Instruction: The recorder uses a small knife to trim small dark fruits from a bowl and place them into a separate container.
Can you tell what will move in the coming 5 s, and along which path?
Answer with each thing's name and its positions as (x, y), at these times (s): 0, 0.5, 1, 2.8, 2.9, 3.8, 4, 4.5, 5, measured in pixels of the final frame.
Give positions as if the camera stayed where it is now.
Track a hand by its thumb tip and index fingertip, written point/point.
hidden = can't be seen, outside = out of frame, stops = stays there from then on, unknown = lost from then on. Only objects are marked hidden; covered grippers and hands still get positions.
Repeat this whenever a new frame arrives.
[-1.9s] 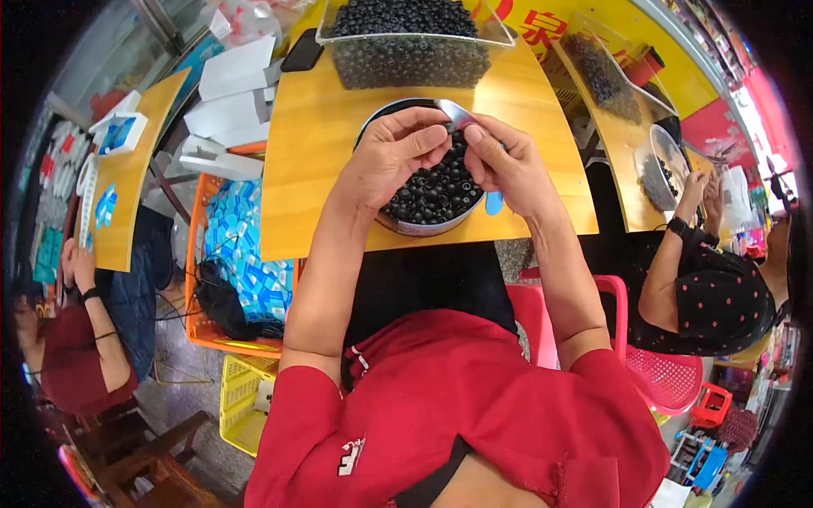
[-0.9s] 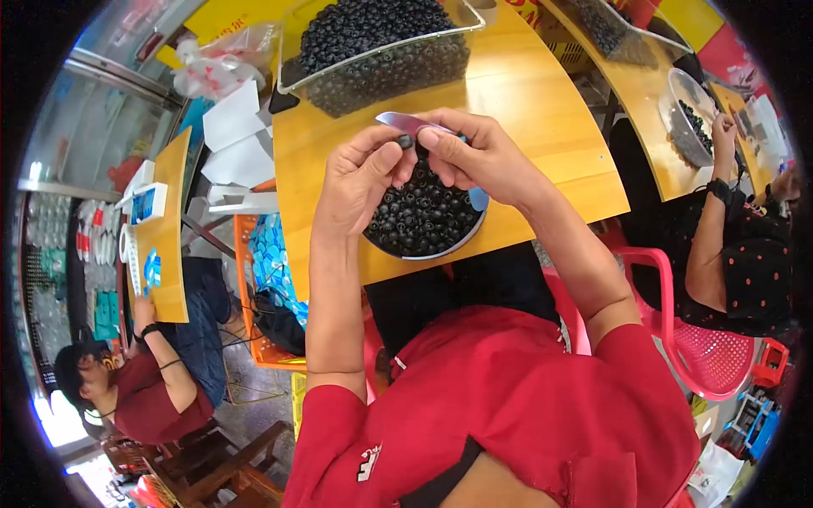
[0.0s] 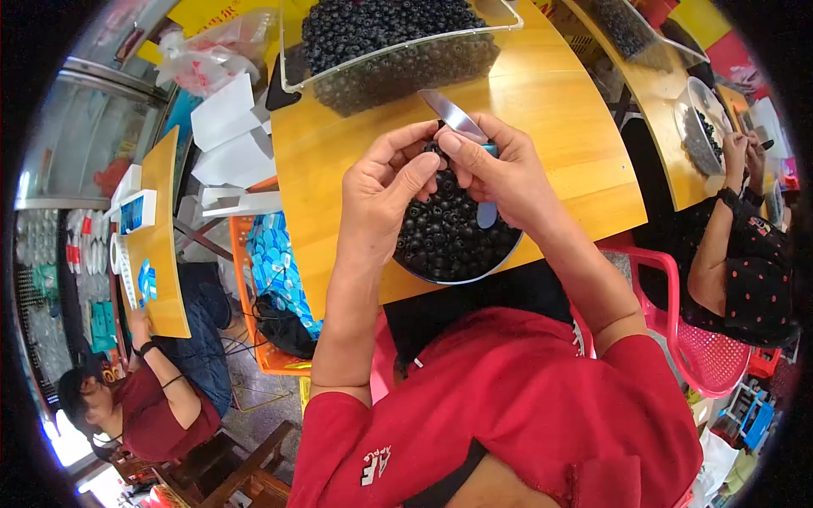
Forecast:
small knife with blue handle: (484, 145) (492, 145) (494, 134) (528, 116) (528, 116) (509, 134) (508, 134) (505, 135) (480, 147)
small dark round fruit: hidden hidden hidden hidden hidden (459, 137) (457, 139) (451, 149) (432, 141)
left hand: (433, 157)/(435, 133) (429, 157)/(433, 136) (432, 151)/(439, 131) (428, 205)/(417, 198) (432, 202)/(420, 196) (462, 153)/(452, 131) (463, 157)/(456, 132) (454, 162)/(450, 134) (430, 147)/(428, 127)
right hand: (449, 137)/(443, 138) (452, 148)/(447, 138) (458, 146)/(450, 135) (519, 109)/(482, 102) (518, 109)/(482, 102) (478, 134)/(464, 135) (478, 132)/(466, 131) (475, 137)/(465, 139) (470, 137)/(439, 122)

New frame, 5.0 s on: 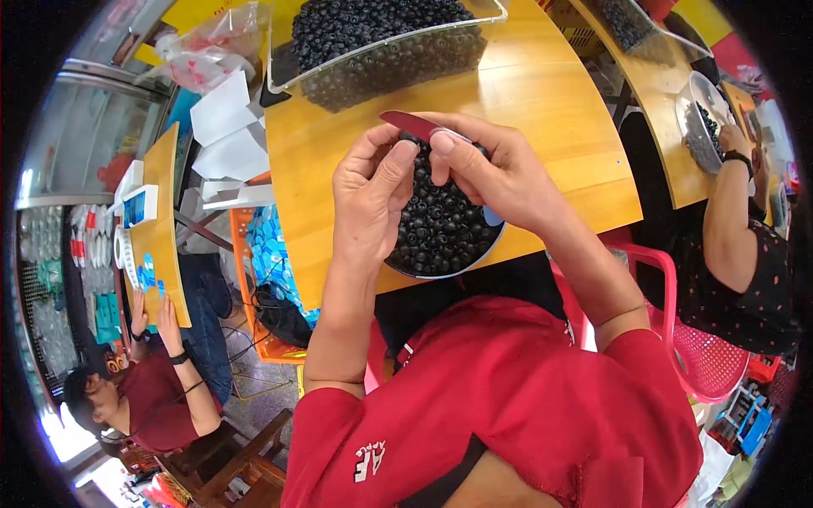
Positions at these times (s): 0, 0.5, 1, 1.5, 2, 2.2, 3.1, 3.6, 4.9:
small knife with blue handle: (455, 144) (460, 134) (462, 136) (453, 135) (455, 134) (455, 135) (460, 160) (458, 156) (454, 146)
small dark round fruit: (409, 138) (410, 132) (410, 134) (401, 133) (400, 127) (399, 125) (405, 140) (392, 143) (413, 162)
left hand: (406, 145)/(406, 124) (403, 146)/(405, 120) (406, 144)/(409, 118) (394, 144)/(400, 119) (394, 139)/(403, 117) (392, 139)/(403, 115) (390, 144)/(433, 147) (375, 150)/(409, 155) (402, 166)/(417, 145)
right hand: (443, 134)/(415, 120) (442, 126)/(417, 126) (444, 130)/(414, 118) (435, 124)/(412, 132) (437, 123)/(410, 124) (440, 125)/(408, 124) (448, 157)/(416, 132) (441, 149)/(404, 134) (444, 147)/(413, 124)

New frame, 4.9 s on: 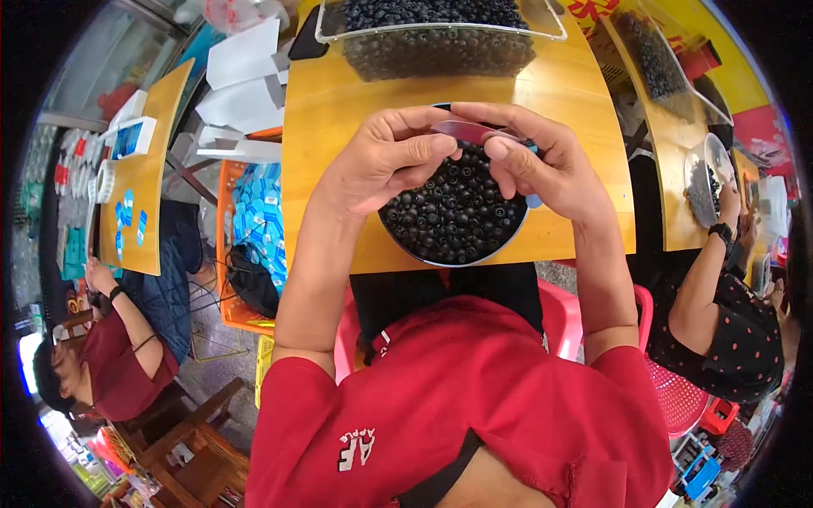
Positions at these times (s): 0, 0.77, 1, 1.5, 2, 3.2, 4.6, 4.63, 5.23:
small knife with blue handle: (502, 138) (515, 128) (521, 131) (525, 133) (507, 149) (505, 142) (505, 123) (508, 123) (557, 122)
small dark round fruit: (455, 144) (468, 130) (472, 132) (474, 136) (459, 136) (449, 132) (438, 131) (427, 133) hidden
left hand: (444, 143)/(462, 128) (463, 149)/(468, 119) (467, 152)/(473, 124) (454, 128)/(474, 118) (443, 132)/(464, 124) (426, 122)/(451, 110) (417, 104)/(448, 117) (408, 99)/(441, 114) (440, 164)/(434, 156)
right hand: (494, 136)/(465, 107) (489, 116)/(473, 101) (496, 120)/(478, 103) (491, 119)/(486, 95) (499, 142)/(479, 107) (492, 133)/(458, 110) (482, 114)/(465, 113) (487, 112)/(469, 110) (542, 103)/(514, 98)

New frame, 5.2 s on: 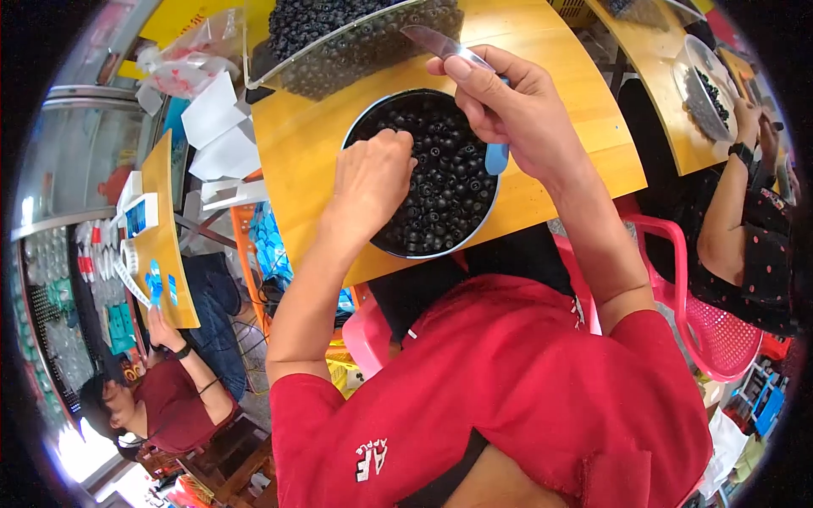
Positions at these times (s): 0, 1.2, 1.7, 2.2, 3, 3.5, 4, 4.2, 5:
small knife with blue handle: (488, 76) (449, 103) (445, 104) (433, 119) (433, 117) (434, 123) (440, 124) (440, 119) (425, 113)
small dark round fruit: hidden (397, 113) (392, 122) (380, 128) (387, 120) (384, 119) (389, 122) (386, 121) (375, 114)
left hand: (408, 157)/(400, 151) (405, 127)/(399, 105) (398, 133)/(392, 120) (369, 131)/(374, 114) (383, 126)/(383, 108) (384, 132)/(379, 108) (387, 139)/(379, 115) (380, 133)/(382, 109) (366, 126)/(374, 99)
right hand: (458, 63)/(435, 69) (415, 99)/(401, 96) (406, 106)/(399, 105) (417, 110)/(387, 92) (418, 108)/(389, 103) (420, 114)/(391, 106) (423, 117)/(393, 106) (428, 112)/(395, 103) (416, 106)/(392, 104)

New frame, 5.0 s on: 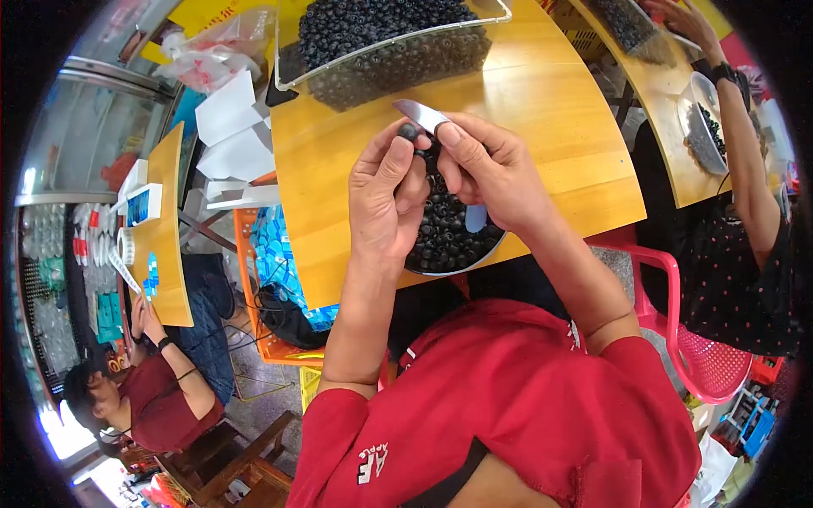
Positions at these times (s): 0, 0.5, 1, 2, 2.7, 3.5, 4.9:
small knife with blue handle: (455, 136) (462, 144) (460, 150) (462, 144) (459, 145) (475, 134) (479, 128)
small dark round fruit: (408, 132) (410, 141) (406, 140) (411, 152) (407, 150) (420, 137) (419, 147)
left hand: (399, 142)/(408, 117) (396, 147)/(407, 127) (394, 142)/(408, 118) (394, 151)/(406, 142) (395, 149)/(410, 135) (413, 150)/(416, 122) (401, 153)/(422, 131)
right hand: (449, 129)/(423, 124) (453, 138)/(418, 120) (453, 150)/(422, 122) (450, 136)/(415, 130) (449, 138)/(413, 124) (444, 131)/(429, 110) (440, 136)/(429, 106)

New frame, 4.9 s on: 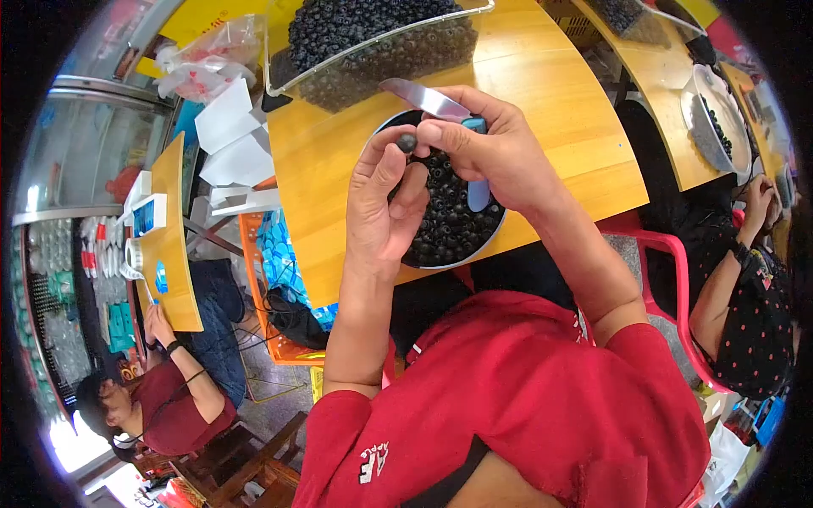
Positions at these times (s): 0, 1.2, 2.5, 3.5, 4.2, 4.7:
small knife with blue handle: (465, 119) (482, 111) (486, 117) (472, 125) (462, 125) (458, 122)
small dark round fruit: (406, 142) (258, 274) hidden hidden hidden hidden
small dark round fruit: hidden hidden hidden (424, 139) (414, 139) (404, 123)
left hand: (388, 149)/(408, 126) (242, 274)/(255, 265) (409, 188)/(414, 178) (428, 150)/(427, 122) (422, 150)/(420, 135) (403, 134)/(403, 118)
right hand: (425, 129)/(414, 101) (481, 95)/(451, 84) (486, 102)/(461, 95) (440, 127)/(427, 122) (425, 125)/(415, 113) (445, 112)/(424, 102)

